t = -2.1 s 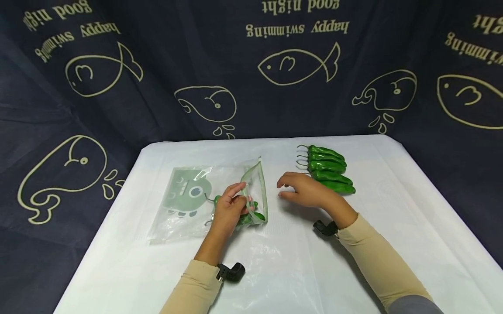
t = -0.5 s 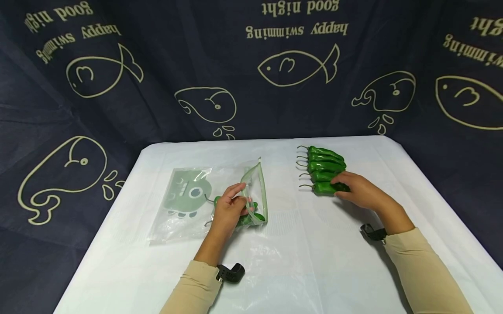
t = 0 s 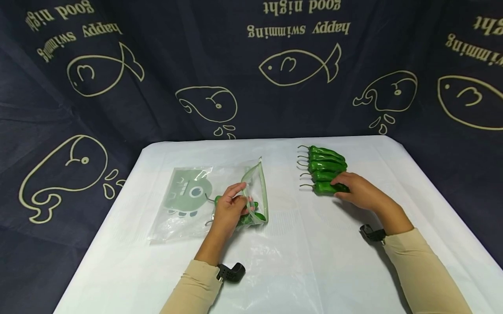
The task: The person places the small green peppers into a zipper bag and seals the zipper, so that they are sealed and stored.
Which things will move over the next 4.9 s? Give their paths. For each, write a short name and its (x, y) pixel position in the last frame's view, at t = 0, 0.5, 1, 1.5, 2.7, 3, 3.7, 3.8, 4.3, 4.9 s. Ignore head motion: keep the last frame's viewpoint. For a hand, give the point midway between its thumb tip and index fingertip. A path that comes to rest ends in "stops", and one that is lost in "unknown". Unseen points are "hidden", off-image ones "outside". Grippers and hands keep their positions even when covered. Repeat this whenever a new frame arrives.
small green pepper: (330, 188) (328, 187) (324, 187) (320, 188) (311, 188) (307, 188) (297, 191) (296, 192) (290, 198) (285, 202)
right hand: (335, 191) (332, 191) (329, 191) (326, 191) (318, 187) (314, 186) (304, 189) (304, 190) (299, 196) (292, 200)

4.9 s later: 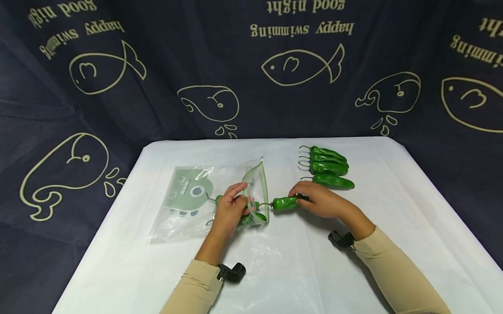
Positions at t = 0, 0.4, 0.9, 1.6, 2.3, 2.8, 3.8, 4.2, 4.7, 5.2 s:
small green pepper: (288, 202) (283, 202) (275, 204) (270, 205) (266, 205) (263, 204) stops
right hand: (294, 201) (288, 200) (280, 201) (275, 204) (270, 203) (266, 203) (269, 206) (266, 204) stops

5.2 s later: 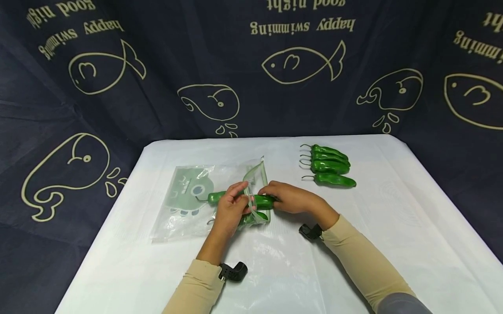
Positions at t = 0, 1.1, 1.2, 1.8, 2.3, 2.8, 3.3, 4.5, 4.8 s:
small green pepper: (261, 201) (259, 202) (260, 203) (258, 204) (257, 203) (256, 202) (255, 202) (219, 203) (217, 203)

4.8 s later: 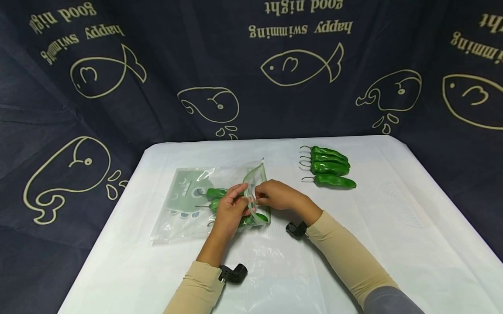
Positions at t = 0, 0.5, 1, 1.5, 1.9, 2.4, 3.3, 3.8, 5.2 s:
small green pepper: (335, 181) (335, 181) (335, 181) (335, 181) (330, 181) (330, 181) (328, 178) (328, 178) (312, 182)
right hand: (259, 204) (263, 200) (295, 189) (319, 186) (330, 184) (334, 183) (335, 181) (337, 180) (317, 185)

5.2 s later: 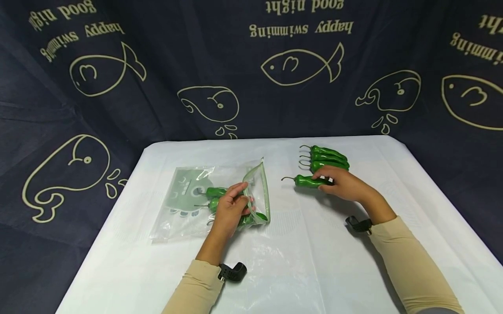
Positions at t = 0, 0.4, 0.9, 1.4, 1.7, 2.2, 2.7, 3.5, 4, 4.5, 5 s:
small green pepper: (313, 181) (305, 185) (297, 190) (288, 197) (284, 200) (276, 204) (273, 204) (267, 204) (266, 204) (266, 204) (263, 202)
right hand: (317, 185) (309, 188) (301, 193) (292, 200) (287, 203) (279, 207) (276, 207) (269, 206) stops

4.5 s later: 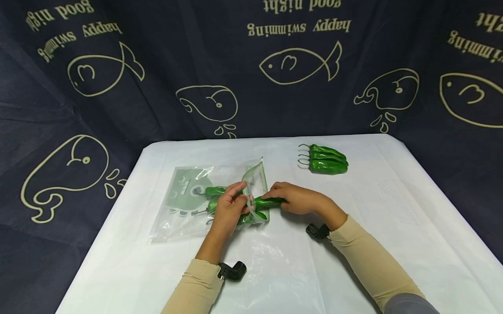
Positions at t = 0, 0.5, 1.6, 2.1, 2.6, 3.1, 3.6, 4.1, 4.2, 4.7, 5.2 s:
right hand: (272, 202) (269, 201) (267, 200) (265, 200) (264, 201) (265, 200) (264, 198) (265, 200) (265, 201) (261, 202) (261, 203)

